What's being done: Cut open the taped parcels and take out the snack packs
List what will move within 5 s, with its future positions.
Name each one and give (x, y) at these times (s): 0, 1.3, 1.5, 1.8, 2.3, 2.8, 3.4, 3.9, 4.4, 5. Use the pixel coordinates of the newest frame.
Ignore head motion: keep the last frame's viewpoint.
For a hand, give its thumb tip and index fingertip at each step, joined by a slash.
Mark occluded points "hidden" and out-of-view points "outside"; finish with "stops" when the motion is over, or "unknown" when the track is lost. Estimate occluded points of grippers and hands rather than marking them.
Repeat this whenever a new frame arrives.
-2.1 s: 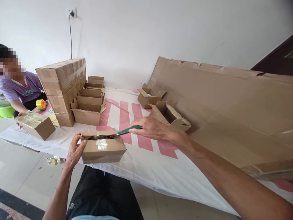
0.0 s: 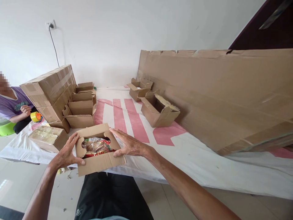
red and clear rice cracker pack: (97, 146) (97, 146) (97, 146) (97, 146) (97, 146) (97, 146) (97, 146) (94, 147) (94, 147) (91, 134)
left hand: (84, 161)/(80, 134) (85, 159)/(80, 133) (85, 158)/(80, 133) (84, 154)/(80, 132) (84, 147)/(81, 133) (84, 153)/(76, 140) (87, 158)/(82, 145) (89, 160)/(80, 142) (90, 159)/(81, 142) (86, 151)/(77, 136)
right hand: (113, 157)/(108, 129) (122, 156)/(123, 164) (122, 157)/(125, 164) (117, 145)/(120, 143) (119, 139)/(116, 134) (123, 140)/(118, 139) (106, 145)/(108, 143) (108, 141)/(106, 146) (106, 141)/(104, 146) (105, 118)/(104, 125)

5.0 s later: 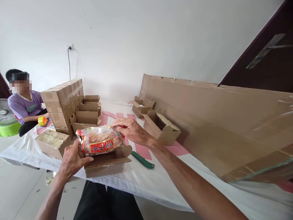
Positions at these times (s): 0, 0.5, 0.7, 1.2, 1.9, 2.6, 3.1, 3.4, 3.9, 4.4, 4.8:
red and clear rice cracker pack: (100, 140) (100, 135) (100, 134) (98, 129) (96, 131) (102, 125) (103, 126) (99, 125) (95, 126) stops
left hand: (91, 157)/(84, 141) (94, 150)/(89, 134) (93, 147)/(89, 134) (90, 142)/(86, 132) (85, 131)/(83, 123) (100, 129)/(95, 121) (97, 132)/(97, 127) (94, 135)/(93, 124) (91, 135)/(90, 126) (90, 138)/(90, 126) (90, 138)/(89, 128)
right hand: (114, 127)/(112, 133) (110, 120)/(109, 123) (108, 118)/(109, 121) (107, 116)/(105, 110) (113, 127)/(108, 124) (111, 127)/(102, 127) (109, 132)/(105, 130) (104, 129)/(102, 126) (99, 129)/(100, 128) stops

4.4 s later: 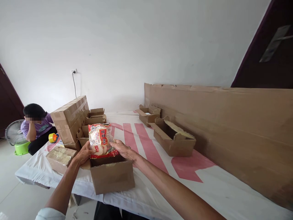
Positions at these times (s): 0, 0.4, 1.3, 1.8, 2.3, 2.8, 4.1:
left hand: (97, 152)/(96, 141) (97, 153)/(96, 142) (98, 157)/(98, 146) (98, 157)/(98, 147) (98, 157)/(99, 147) (98, 157)/(99, 147) (97, 154)/(97, 143)

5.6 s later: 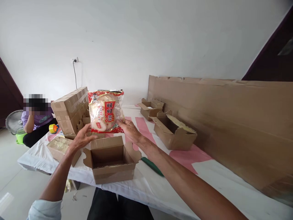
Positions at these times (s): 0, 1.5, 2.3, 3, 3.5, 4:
red and clear rice cracker pack: (106, 112) (131, 119) (129, 120) (125, 121) (101, 142) (95, 139)
open empty cardboard box: (86, 122) (95, 127) (95, 128) (96, 124) stops
left hand: (97, 138)/(96, 126) (96, 145)/(96, 137) (95, 150)/(96, 140) (95, 141)/(95, 133) (93, 157)/(93, 160) (98, 151)/(96, 149)
right hand: (114, 120)/(113, 123) (138, 126)/(143, 131) (136, 126)/(142, 132) (135, 126)/(141, 132) (110, 137)/(110, 142) (101, 136)/(102, 140)

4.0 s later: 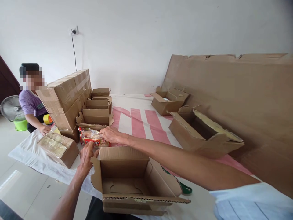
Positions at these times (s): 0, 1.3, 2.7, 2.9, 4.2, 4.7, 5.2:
red and clear rice cracker pack: (94, 137) (93, 137) (91, 136) (91, 135) (98, 117) (98, 117) (96, 119)
open empty cardboard box: (95, 119) (95, 119) (95, 118) (96, 116) (100, 104) stops
left hand: (97, 151)/(95, 148) (97, 144)/(94, 144) (89, 144)/(92, 134) (91, 143)/(93, 132) (98, 123)/(99, 115) (96, 123)/(99, 115) (98, 128)/(99, 122)
right hand: (101, 134)/(102, 137) (106, 138)/(104, 136) (170, 176)/(171, 176) (170, 176)/(171, 175) (174, 178)/(175, 174) (174, 177)/(175, 176) (178, 174)/(179, 177)

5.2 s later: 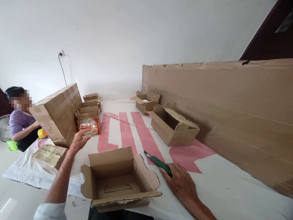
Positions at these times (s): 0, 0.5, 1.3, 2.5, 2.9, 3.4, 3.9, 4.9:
small cardboard parcel: (118, 182) (118, 182) (118, 182) (129, 199) (124, 189) (125, 176) (128, 175) (105, 141)
left hand: (89, 135)/(90, 130) (100, 185)/(94, 161) (98, 189)/(94, 173) outside/(98, 188) (106, 211)/(100, 199) (114, 207)/(104, 187) (105, 198)/(113, 189) (101, 149)/(103, 148)
right hand: (162, 167)/(164, 170) (164, 169)/(167, 171) (166, 170)/(168, 169) (169, 171)/(170, 168) (167, 169)/(169, 168) stops

